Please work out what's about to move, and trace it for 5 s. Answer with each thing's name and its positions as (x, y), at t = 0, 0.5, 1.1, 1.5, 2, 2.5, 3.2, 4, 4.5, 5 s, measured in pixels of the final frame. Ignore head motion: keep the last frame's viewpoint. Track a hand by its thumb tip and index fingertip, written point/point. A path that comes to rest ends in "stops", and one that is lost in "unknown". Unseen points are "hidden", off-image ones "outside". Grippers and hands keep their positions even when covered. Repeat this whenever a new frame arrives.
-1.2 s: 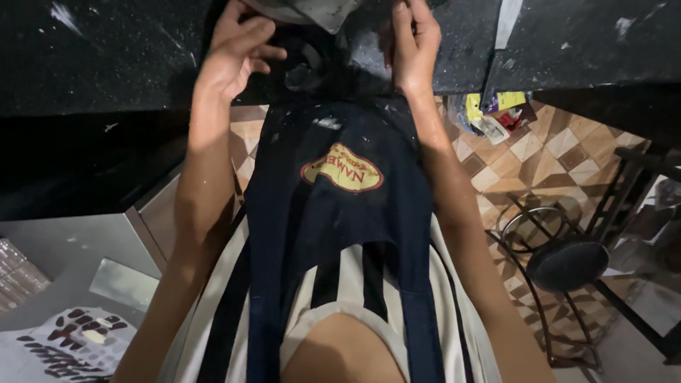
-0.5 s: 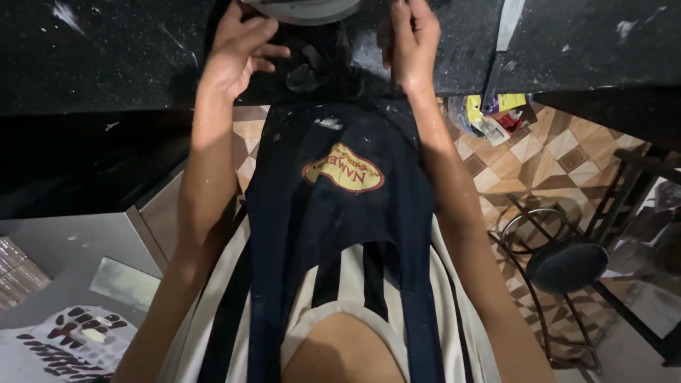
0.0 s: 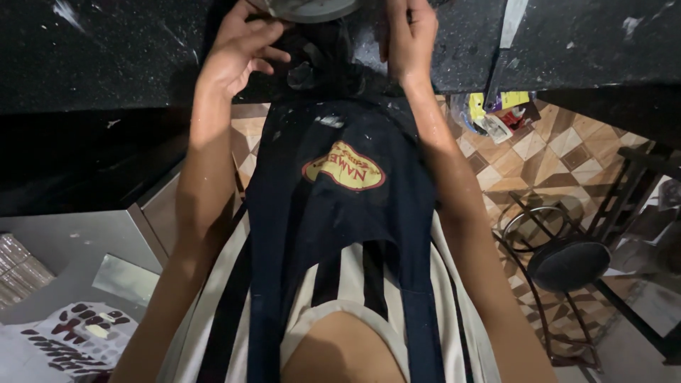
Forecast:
white frosted cake on square foil board: hidden (309, 7) outside outside stops
round metal cake turntable: (309, 10) (306, 13) (313, 15) outside stops
wide knife with wooden handle: hidden hidden hidden outside (472, 51) (442, 52) (544, 17) outside stops
long icing spatula with black handle: (508, 39) (508, 39) (508, 39) (508, 39) (508, 39) (508, 39) (508, 39) outside (455, 43) (464, 54)
small dark wiping cloth: (309, 66) (309, 66) (309, 66) (309, 66) (336, 59) outside (369, 41) (203, 65) (236, 15) (109, 67)
left hand: (272, 28)/(263, 2) (270, 26)/(257, 0) (261, 21)/outside (302, 43)/(281, 2) (345, 69)/(339, 56) outside (361, 26)/(335, 14) (206, 65)/(172, 47) (260, 39)/(242, 13) (115, 62)/(82, 45)
right hand: outside/(387, 16) outside/(388, 17) outside/(394, 22) (473, 18)/(427, 44) (458, 98)/(414, 110) (441, 95)/(432, 104) (566, 79)/(575, 46) (508, 57)/(527, 19) (448, 79)/(450, 78) (458, 85)/(453, 89)

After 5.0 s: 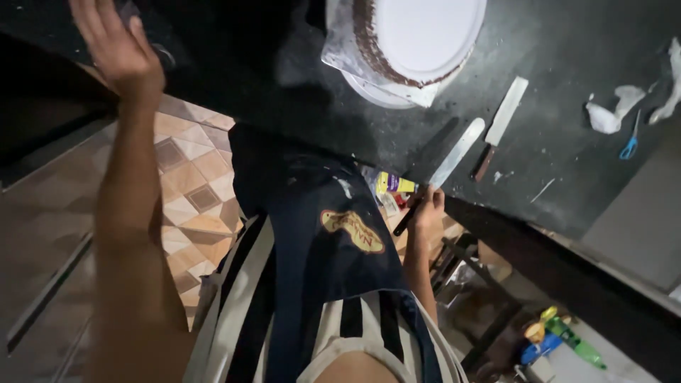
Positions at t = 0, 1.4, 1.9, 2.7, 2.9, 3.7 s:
white frosted cake on square foil board: (417, 34) (407, 76) (421, 85) (402, 77) (396, 81) (436, 246)
round metal cake turntable: (388, 90) (391, 91) (412, 98) (406, 102) stops
long icing spatula with black handle: (447, 168) (517, 137) (539, 140) (533, 149) (533, 149) hidden
left hand: (143, 32)/outside (386, 115)/(378, 102) (396, 121)/(391, 100) (339, 69)/(331, 42) (341, 51)/(346, 52) (379, 245)/(388, 240)
right hand: (432, 184)/(426, 184) (490, 160)/(499, 146) (517, 156)/(535, 145) (443, 97)/(452, 87) (450, 97)/(447, 98) (454, 292)/(453, 266)

